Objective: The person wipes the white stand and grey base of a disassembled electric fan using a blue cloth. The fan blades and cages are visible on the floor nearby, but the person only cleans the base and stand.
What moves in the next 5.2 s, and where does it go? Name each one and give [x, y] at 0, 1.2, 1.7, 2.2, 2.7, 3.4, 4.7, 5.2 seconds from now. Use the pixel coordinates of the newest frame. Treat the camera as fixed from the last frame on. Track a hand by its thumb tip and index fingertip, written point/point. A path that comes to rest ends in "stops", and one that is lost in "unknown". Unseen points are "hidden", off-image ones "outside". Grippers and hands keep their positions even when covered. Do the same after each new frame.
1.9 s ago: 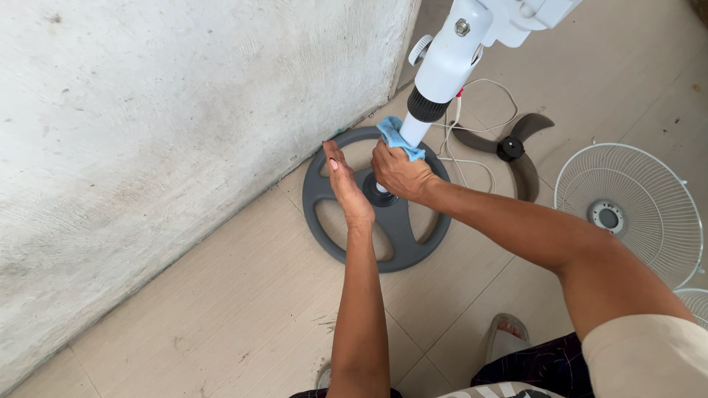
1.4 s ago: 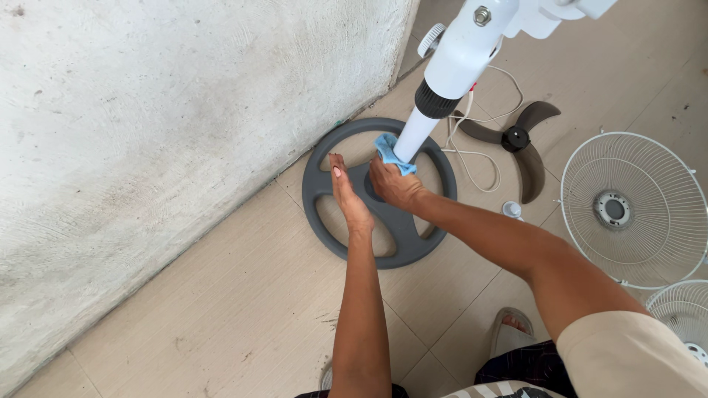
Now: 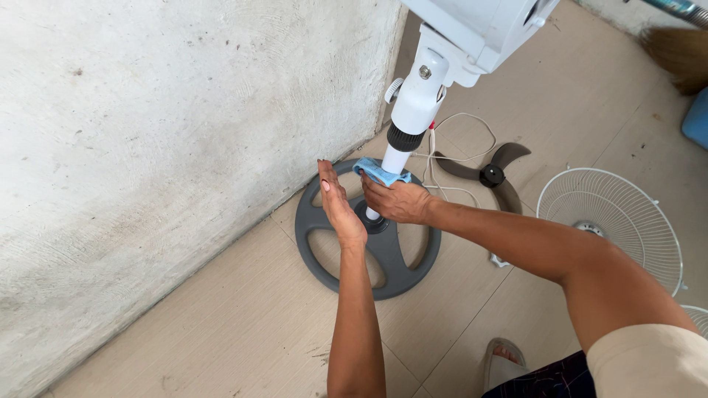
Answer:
blue cloth: [381, 172] [408, 67] [405, 100] [392, 105] [392, 107] [393, 113] [379, 94] [392, 102]
left hand: [324, 182]/[320, 161] [319, 178]/[320, 140] [324, 175]/[322, 139] [324, 174]/[320, 138] [323, 173]/[316, 139] [319, 168]/[313, 135] [326, 168]/[319, 131] [327, 169]/[319, 129]
right hand: [381, 204]/[369, 188] [367, 142]/[357, 95] [373, 151]/[360, 128] [375, 155]/[354, 139] [375, 145]/[355, 129] [395, 140]/[374, 120] [387, 126]/[366, 94] [409, 135]/[393, 95]

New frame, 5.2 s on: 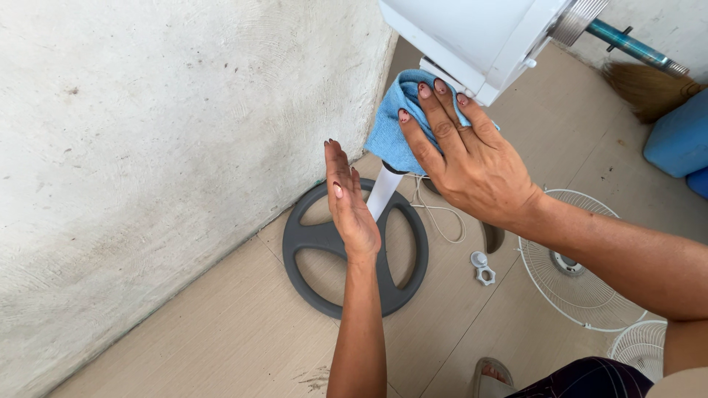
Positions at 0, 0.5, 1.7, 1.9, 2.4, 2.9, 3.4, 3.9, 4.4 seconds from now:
blue cloth: [407, 122] [393, 105] [399, 114] [400, 107] [412, 119] [400, 151] [400, 127] [401, 117] [398, 125]
right hand: [421, 154]/[409, 115] [398, 129]/[384, 82] [416, 139]/[401, 91] [398, 135]/[388, 87] [378, 168]/[372, 131] [380, 190]/[369, 165] [384, 167]/[369, 148] [396, 152]/[377, 130] [391, 158]/[372, 139]

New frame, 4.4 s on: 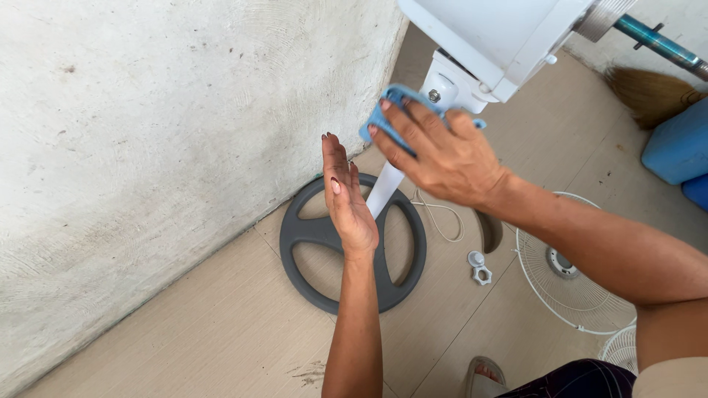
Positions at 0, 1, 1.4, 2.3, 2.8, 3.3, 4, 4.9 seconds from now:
blue cloth: [403, 115] [417, 117] [417, 130] [399, 185] [392, 209] [380, 223] [374, 214] [402, 138]
left hand: [337, 180]/[326, 140] [349, 176]/[335, 138] [343, 181]/[339, 144] [342, 205]/[339, 188] [344, 217]/[344, 204] [343, 220]/[341, 207] [339, 199]/[336, 183] [338, 187]/[341, 146]
right hand: [394, 149]/[375, 129] [414, 148]/[393, 135] [398, 169]/[384, 149] [386, 208]/[372, 193] [380, 232]/[370, 218] [375, 245]/[363, 230] [379, 239]/[369, 228] [396, 185]/[386, 162]

